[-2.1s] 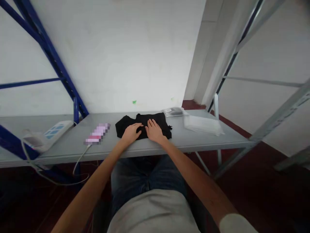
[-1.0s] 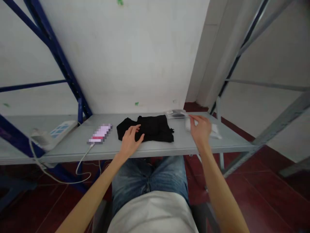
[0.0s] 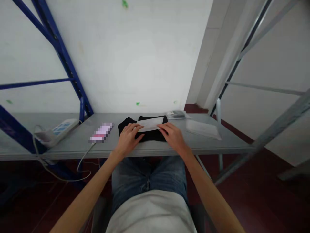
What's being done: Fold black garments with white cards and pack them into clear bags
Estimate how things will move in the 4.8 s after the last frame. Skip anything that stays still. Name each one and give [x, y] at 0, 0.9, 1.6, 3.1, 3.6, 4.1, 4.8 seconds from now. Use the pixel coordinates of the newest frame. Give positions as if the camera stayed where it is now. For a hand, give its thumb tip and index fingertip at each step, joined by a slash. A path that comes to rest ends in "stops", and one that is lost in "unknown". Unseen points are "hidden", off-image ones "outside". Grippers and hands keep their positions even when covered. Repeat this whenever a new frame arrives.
clear plastic bag: [150, 124] [151, 123] [151, 124] [143, 121] stops
left hand: [143, 133]/[144, 127] [138, 128]/[138, 129] [135, 133]/[134, 134] [137, 131]/[141, 130] [135, 127]/[140, 123] [139, 125]/[141, 121] [139, 125]/[141, 121]
right hand: [161, 129]/[156, 126] [168, 124]/[164, 123] [170, 123]/[166, 123] [142, 132]/[143, 124] [158, 125]/[161, 127] [150, 127]/[156, 127] [147, 125]/[153, 125]

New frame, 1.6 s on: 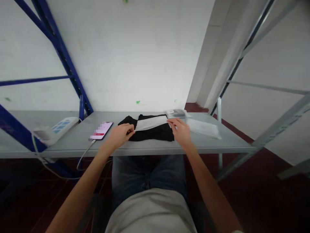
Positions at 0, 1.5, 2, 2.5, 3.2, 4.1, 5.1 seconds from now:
clear plastic bag: [151, 123] [143, 119] [144, 120] [145, 120] [144, 120] [144, 120] [149, 119]
left hand: [134, 132]/[134, 133] [137, 130]/[141, 128] [135, 126]/[139, 121] [138, 123]/[141, 120] [139, 124]/[141, 120] [139, 125]/[142, 119] [142, 129]/[148, 123]
right hand: [170, 122]/[166, 122] [142, 130]/[143, 122] [158, 123]/[161, 126] [150, 126]/[155, 126] [147, 123]/[153, 124] [159, 121]/[161, 118] unknown

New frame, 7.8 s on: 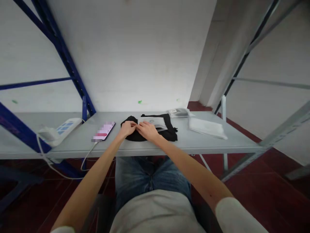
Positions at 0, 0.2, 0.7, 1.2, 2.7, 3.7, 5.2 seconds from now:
left hand: [136, 127]/[138, 127] [136, 126]/[137, 126] [138, 124]/[139, 125] [147, 138]/[147, 131] unknown
right hand: [138, 129]/[136, 128] [140, 129]/[137, 128] [169, 125]/[168, 126] [157, 138]/[156, 130] stops

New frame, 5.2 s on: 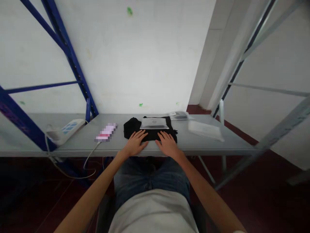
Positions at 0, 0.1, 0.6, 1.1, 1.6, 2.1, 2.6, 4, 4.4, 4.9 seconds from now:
clear plastic bag: [154, 123] [154, 123] [154, 123] [154, 123] [154, 123] [154, 123] [154, 123] [152, 122] [158, 112] [178, 113]
small black garment: [154, 125] [154, 125] [154, 125] [154, 125] [154, 125] [154, 125] [154, 125] [151, 123] [157, 112] [177, 113]
right hand: [157, 140]/[158, 133] [157, 140]/[158, 133] [157, 141]/[158, 133] [157, 140]/[158, 133] [157, 140]/[158, 133] [157, 141]/[158, 133] [157, 141]/[158, 133] [154, 127]/[151, 119] [161, 113]/[157, 109] [182, 115]/[177, 112]

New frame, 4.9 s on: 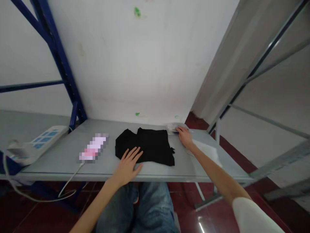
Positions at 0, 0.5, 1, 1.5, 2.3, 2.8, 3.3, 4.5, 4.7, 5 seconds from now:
small black garment: [152, 138] [151, 134] [151, 135] [151, 140] [144, 153] [145, 155] [146, 154] [143, 152] stops
left hand: [142, 164]/[144, 152] [142, 137]/[144, 132] [142, 130]/[142, 128] [139, 137]/[143, 133] [133, 139]/[134, 138] [124, 160]/[127, 154] [125, 152]/[125, 152] [128, 137]/[124, 138] [128, 135]/[124, 137] [132, 128]/[129, 130]
right hand: [182, 132]/[176, 127] [167, 132]/[163, 129] [164, 132]/[162, 131] [168, 143]/[165, 143] [161, 152]/[157, 148] [170, 162]/[166, 160] [172, 165]/[168, 161] [138, 141]/[139, 134] [133, 142]/[138, 135] [131, 144]/[139, 135]

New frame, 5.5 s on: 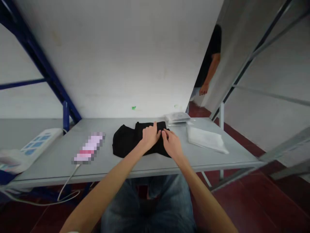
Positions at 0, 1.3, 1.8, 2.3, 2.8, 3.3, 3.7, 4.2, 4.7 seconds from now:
small black garment: [158, 140] [145, 129] [155, 138] [151, 141] [153, 140] [152, 141] hidden hidden hidden
clear plastic bag: hidden hidden hidden hidden [208, 140] [201, 138] [153, 141] [149, 140] [142, 145]
left hand: [159, 129]/[155, 125] [150, 138]/[138, 128] [146, 144]/[153, 134] [145, 145]/[151, 137] [145, 144]/[151, 140] [145, 147]/[148, 139] [141, 155]/[143, 153] [138, 150]/[139, 149] [149, 159]/[153, 155]
right hand: [163, 132]/[162, 129] [146, 128]/[150, 120] [163, 133]/[161, 127] [152, 138]/[152, 131] [195, 142]/[192, 134] [203, 142]/[199, 139] [153, 153]/[145, 149] [170, 147]/[165, 145] [156, 155]/[151, 154]

